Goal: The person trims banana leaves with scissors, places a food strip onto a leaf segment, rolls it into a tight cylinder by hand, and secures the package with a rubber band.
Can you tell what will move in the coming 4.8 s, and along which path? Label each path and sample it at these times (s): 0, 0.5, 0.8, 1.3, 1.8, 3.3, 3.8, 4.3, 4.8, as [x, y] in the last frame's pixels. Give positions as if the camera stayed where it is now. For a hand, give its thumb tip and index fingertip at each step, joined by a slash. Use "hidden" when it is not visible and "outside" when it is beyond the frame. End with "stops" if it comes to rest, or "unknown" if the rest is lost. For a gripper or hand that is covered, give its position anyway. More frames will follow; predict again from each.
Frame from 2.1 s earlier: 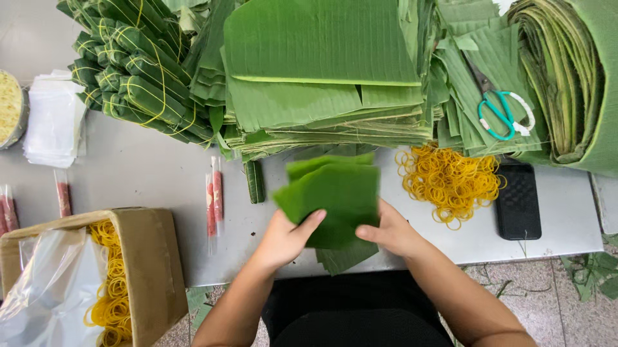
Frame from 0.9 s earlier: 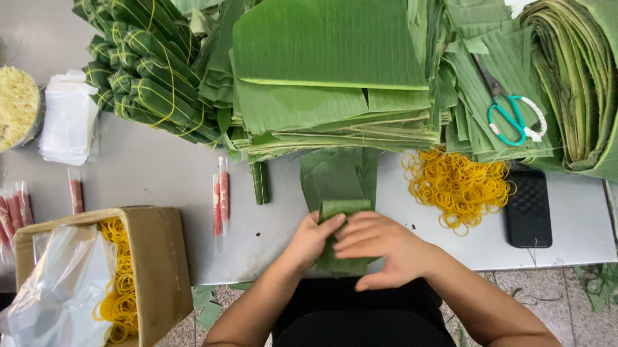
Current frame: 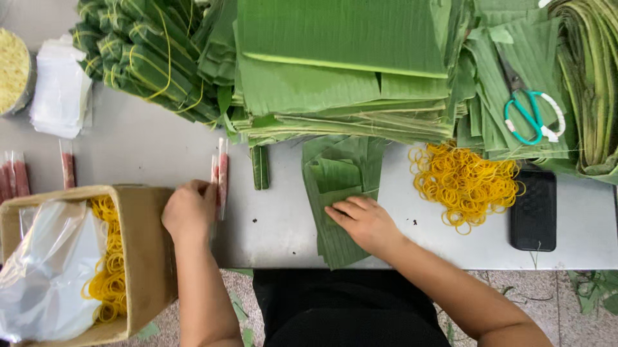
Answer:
folded banana leaf wrapper: [336, 188] [340, 189] [340, 189] [340, 183] [340, 174] [347, 210] [344, 198] [343, 190] [339, 175]
pink food strip in plastic: [213, 173] [307, 208] [343, 210] [347, 202] hidden hidden hidden hidden hidden
left hand: [213, 184]/[205, 186] [306, 215]/[303, 208] [314, 203]/[327, 210] [338, 198]/[328, 200] [337, 191]/[335, 178] [340, 228]/[334, 213] [339, 201]/[335, 177] [339, 195]/[333, 186] [336, 183]/[332, 171]
right hand: [345, 223]/[328, 208] [346, 222]/[336, 199] [367, 206]/[364, 212] [357, 202]/[359, 193] [352, 195]/[350, 184] [366, 233]/[356, 210] [356, 225]/[352, 206] [350, 194]/[353, 185] [350, 187]/[345, 174]

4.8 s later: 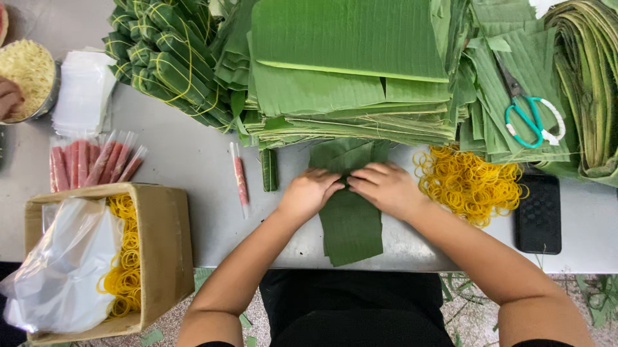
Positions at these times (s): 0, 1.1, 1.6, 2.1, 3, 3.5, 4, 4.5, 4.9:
folded banana leaf wrapper: [345, 181] [340, 193] [350, 201] [355, 213] [370, 226] [358, 224] [349, 202] [340, 201] [337, 197]
yellow rubber band: hidden hidden hidden hidden hidden hidden [358, 214] [354, 207] [342, 199]
left hand: [342, 189]/[338, 177] [348, 206]/[337, 190] [346, 227]/[343, 176] [338, 215]/[362, 193] [363, 249]/[372, 191] [369, 252]/[360, 190] [349, 234]/[349, 174] [348, 232]/[335, 173] [346, 227]/[329, 165]
right hand: [355, 193]/[350, 181] [347, 235]/[336, 205] [355, 227]/[347, 187] [351, 218]/[345, 204] [382, 200]/[375, 196] [427, 148]/[429, 154] [368, 206]/[369, 201] [368, 222]/[365, 225] [360, 237]/[356, 231]

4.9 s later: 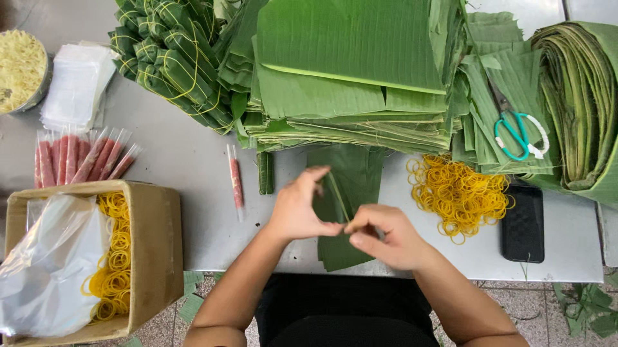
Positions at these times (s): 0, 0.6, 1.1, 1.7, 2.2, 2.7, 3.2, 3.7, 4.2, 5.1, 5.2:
folded banana leaf wrapper: [334, 198] [305, 178] [344, 205] [335, 241] [278, 181] stops
yellow rubber band: [340, 200] [334, 205] [344, 204] [334, 240] hidden hidden hidden hidden [278, 181] stops
large bright green banana leaf: [349, 43] [349, 43] [349, 43] [349, 43] [346, 39] [392, 125] [218, 164] [225, 160] [347, 204] [354, 211] [341, 222]
left hand: [343, 227]/[327, 166] [324, 203]/[294, 156] [354, 232]/[333, 172] [327, 275]/[343, 203] [289, 196]/[281, 170] [289, 207]/[308, 167] [212, 175]/[224, 157] [213, 181]/[210, 160] [336, 219]/[337, 196] [336, 205]/[345, 203] [320, 189]/[344, 192]
right hand: [356, 237]/[352, 232] [385, 244]/[360, 242] [358, 223]/[341, 210] [359, 211]/[355, 220] [373, 86]/[384, 66] [364, 199]/[362, 171] [479, 182]/[451, 217] [433, 216]/[423, 213] [370, 233]/[361, 207] [360, 211]/[353, 191] [345, 243]/[329, 222]

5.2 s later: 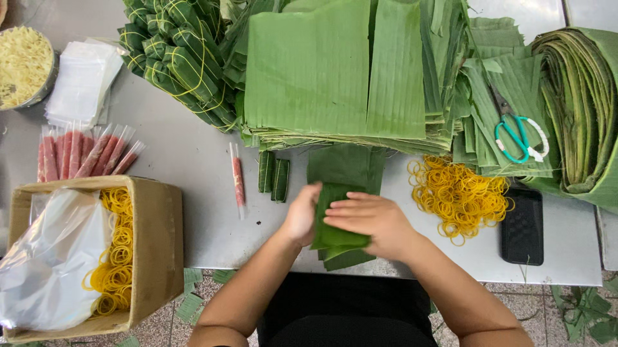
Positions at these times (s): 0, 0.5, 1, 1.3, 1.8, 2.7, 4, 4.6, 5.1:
pink food strip in plastic: [238, 180] [238, 180] [240, 168] [235, 161] [342, 207] hidden hidden hidden hidden
large bright green banana leaf: [342, 220] [346, 241] [347, 189] [345, 190] [345, 190] [343, 182] [336, 222] [344, 209] [343, 213]
left hand: [321, 187]/[345, 190] [352, 240]/[347, 232] [239, 162]/[228, 166] [241, 179]/[233, 160] [320, 208]/[326, 211] [340, 195]/[335, 188] [343, 263]/[353, 248] [339, 210]/[338, 196] [339, 224]/[338, 212]
right hand: [346, 239]/[330, 219] [342, 217]/[361, 215] [348, 215]/[335, 202] [340, 230]/[337, 208] [365, 210]/[369, 222] [353, 204]/[350, 191] [348, 237]/[345, 219] [346, 234]/[345, 216] [349, 224]/[348, 209]

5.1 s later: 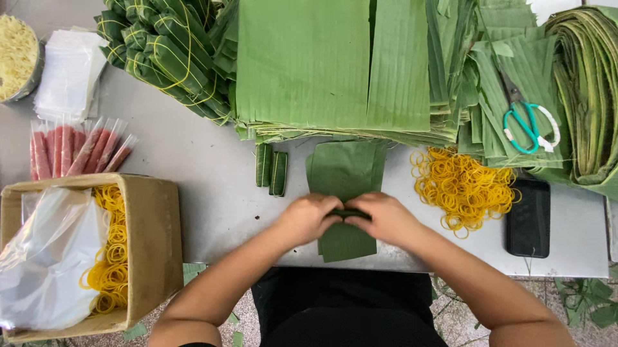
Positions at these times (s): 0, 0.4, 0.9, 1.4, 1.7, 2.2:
large bright green banana leaf: [344, 211] [346, 203] [343, 174] [334, 164] [349, 201] [350, 196]
left hand: [339, 222]/[338, 209] [339, 213]/[339, 201] [340, 183]/[338, 168] [342, 170]/[331, 152] [350, 208]/[355, 185] [356, 209]/[353, 171]
right hand: [349, 222]/[348, 207] [352, 215]/[352, 197] [350, 184]/[349, 165] [351, 172]/[350, 150] [361, 201]/[352, 178] [345, 232]/[345, 182]

